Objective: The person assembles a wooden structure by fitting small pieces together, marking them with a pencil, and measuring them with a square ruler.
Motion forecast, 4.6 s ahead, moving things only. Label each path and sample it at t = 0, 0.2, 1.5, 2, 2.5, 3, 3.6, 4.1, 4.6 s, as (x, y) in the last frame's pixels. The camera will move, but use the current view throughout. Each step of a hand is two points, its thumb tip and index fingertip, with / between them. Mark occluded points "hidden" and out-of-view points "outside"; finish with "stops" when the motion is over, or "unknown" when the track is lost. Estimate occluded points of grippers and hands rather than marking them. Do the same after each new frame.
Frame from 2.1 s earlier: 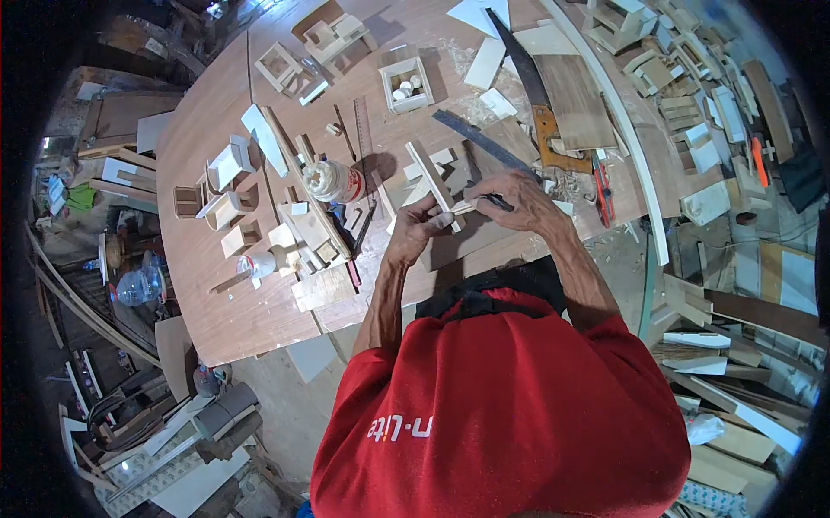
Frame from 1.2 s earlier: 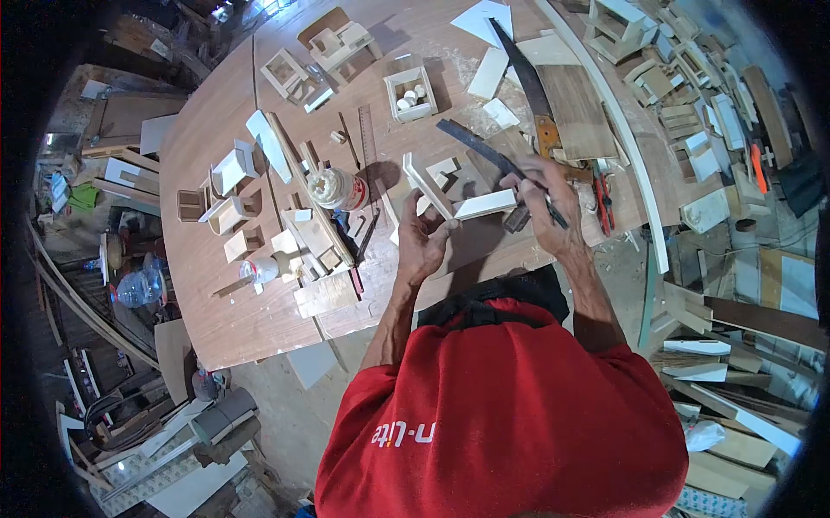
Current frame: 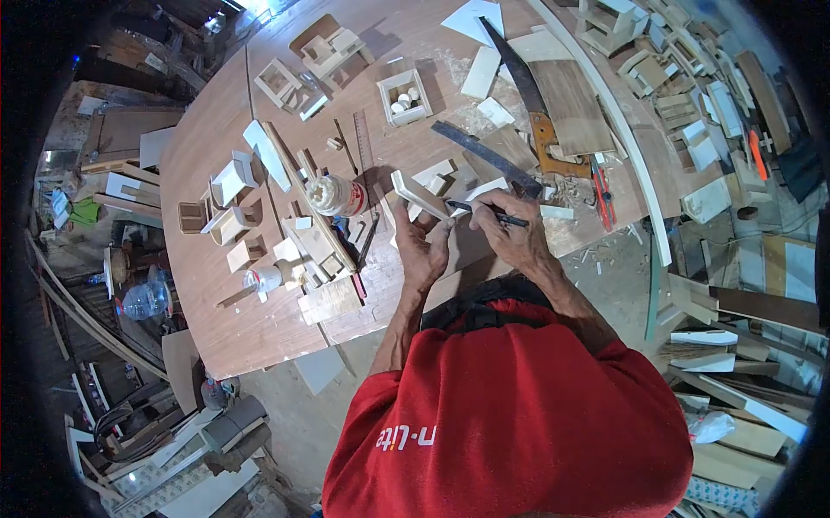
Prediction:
long wooden block: (421, 196) (423, 197) (399, 211) (435, 199) (446, 223) stops
long wooden block: (425, 201) (425, 201) (425, 201) (425, 201) (411, 208) (397, 210) (399, 188) (401, 221) (407, 228)
short wooden block: (482, 194) (483, 195) (494, 199) (503, 184) (494, 185) (470, 199) (472, 194) (490, 196) (494, 200)
dark pencil: (489, 214) (487, 215) (521, 199) (532, 195) (526, 195) (495, 196) (497, 192) (527, 205) (535, 211)
left hand: (450, 221)/(417, 191) (451, 221)/(415, 190) (435, 226)/(425, 207) (460, 237)/(450, 225) (418, 230)/(401, 210) (408, 219)/(393, 180) (423, 186)/(416, 174) (413, 204)/(426, 195) (442, 218)/(447, 198)
right hand: (480, 208)/(478, 207) (477, 211)/(477, 210) (513, 207)/(509, 193) (520, 198)/(520, 181) (510, 201)/(512, 184) (488, 206)/(483, 191) (486, 204)/(484, 189) (505, 209)/(504, 193) (511, 212)/(510, 196)

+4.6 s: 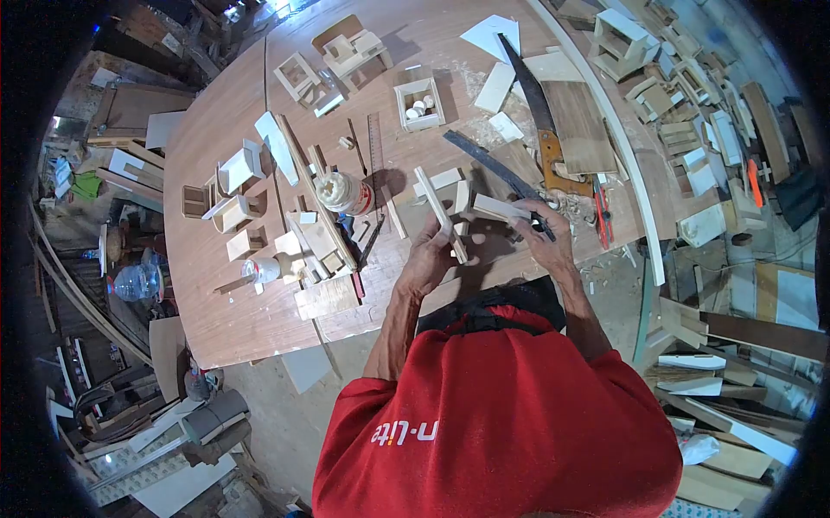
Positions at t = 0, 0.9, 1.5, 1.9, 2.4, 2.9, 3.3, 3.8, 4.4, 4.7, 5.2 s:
long wooden block: (440, 214) (437, 187) (443, 187) (446, 190) (447, 191) (442, 189) (438, 193) (429, 192) (429, 198) stops
short wooden block: (501, 210) (494, 216) (492, 217) (485, 217) (484, 217) (485, 217) (482, 215) (484, 210) stops
dark pencil: (538, 223) (533, 221) (532, 220) (524, 214) (523, 214) (520, 214) (516, 211) (519, 209) (496, 222) stops
right hand: (515, 222)/(516, 207) (511, 226)/(511, 209) (509, 225)/(508, 208) (505, 221)/(504, 210) (506, 221)/(503, 211) (505, 222)/(503, 214) (504, 222)/(501, 213) (506, 213)/(499, 204) (494, 215)/(486, 217) (491, 215)/(482, 215) (498, 214)/(490, 222)

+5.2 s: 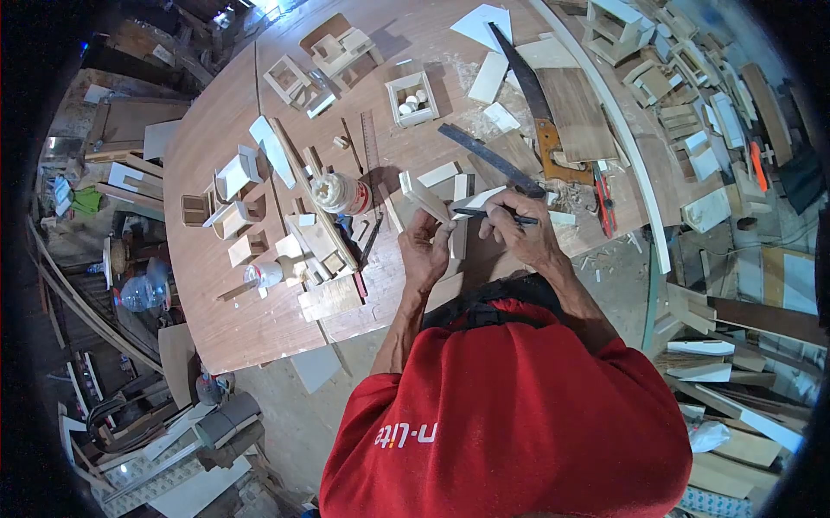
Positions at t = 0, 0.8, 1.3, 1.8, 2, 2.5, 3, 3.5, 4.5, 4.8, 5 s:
long wooden block: (425, 198) (424, 203) (395, 211) (409, 214) stops
short wooden block: (481, 201) (471, 212) (438, 177) (427, 179) (426, 176) (433, 174) stops
dark pencil: (495, 215) (499, 203) (457, 165) (440, 163) (441, 163) (521, 183) (542, 200) (527, 156) stops
long thin wooden strip: (619, 123) (619, 123) (619, 123) (619, 123) (619, 123) (619, 123) (619, 123) (619, 123) (645, 112) (639, 100) (609, 108)
left hand: (452, 222)/(447, 205) (443, 231)/(440, 211) (423, 238)/(423, 220) (425, 242)/(429, 231) (425, 239)/(426, 234) (422, 232)/(407, 227) (470, 236)/(441, 205) (474, 235)/(454, 216) (475, 233)/(457, 214) (487, 231)/(469, 208) (533, 242)/(529, 216)
right hand: (495, 208)/(487, 217) (488, 211)/(483, 190) (458, 183)/(447, 167) (447, 183)/(433, 166) (445, 179)/(434, 164) (513, 188)/(510, 177) (530, 212)/(533, 194) (521, 179)/(517, 159) (638, 206)/(652, 198) (635, 225)/(646, 216) (632, 246)/(640, 236)

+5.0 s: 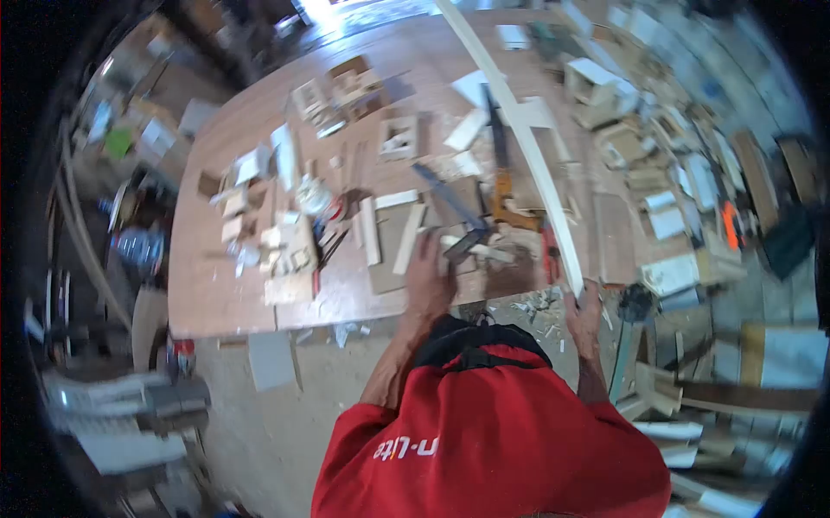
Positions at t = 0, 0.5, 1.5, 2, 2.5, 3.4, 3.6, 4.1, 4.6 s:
long wooden block: (409, 238) (409, 238) (409, 238) (409, 238) (409, 238) (400, 226) (374, 229) (365, 212) (360, 176)
long wooden block: (371, 231) (371, 231) (371, 231) (371, 231) (371, 231) (371, 231) (371, 231) (361, 214) (358, 178)
short wooden block: (397, 199) (397, 199) (397, 199) (397, 199) (397, 199) (397, 199) (397, 199) (389, 201) (380, 175)
short wooden block: (397, 196) (397, 196) (397, 196) (397, 196) (397, 196) (397, 196) (397, 196) (389, 198) (384, 172)
long thin wooden strip: (529, 142) (353, 254) (352, 312) (350, 299) (344, 289) (335, 293) stops
left hand: (452, 258)/(446, 230) (429, 313)/(423, 293) (340, 323)/(332, 299) (321, 312)/(323, 292) (326, 298)/(316, 280) (400, 254)/(389, 247) (382, 256)/(369, 256) (378, 237)/(366, 237) (375, 191)/(368, 196)
right hand: (569, 291)/(579, 282) (516, 317)/(518, 299) (432, 321)/(432, 300) (431, 303)/(430, 285) (464, 269)/(475, 250) (446, 240)/(456, 225) (447, 240)/(456, 223) (406, 206)/(401, 187) (383, 187)/(394, 177)

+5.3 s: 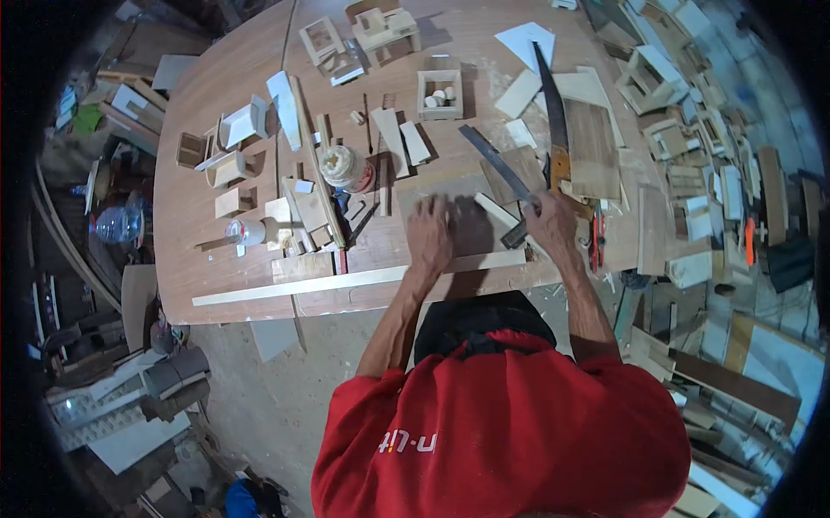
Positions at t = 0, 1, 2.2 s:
long thin wooden strip: (366, 277) (379, 271) (384, 267)
left hand: (453, 220)/(442, 195) (474, 275)/(477, 255) (485, 278)/(491, 249)
right hand: (528, 203)/(534, 199) (545, 246)/(552, 233) (581, 257)/(593, 246)

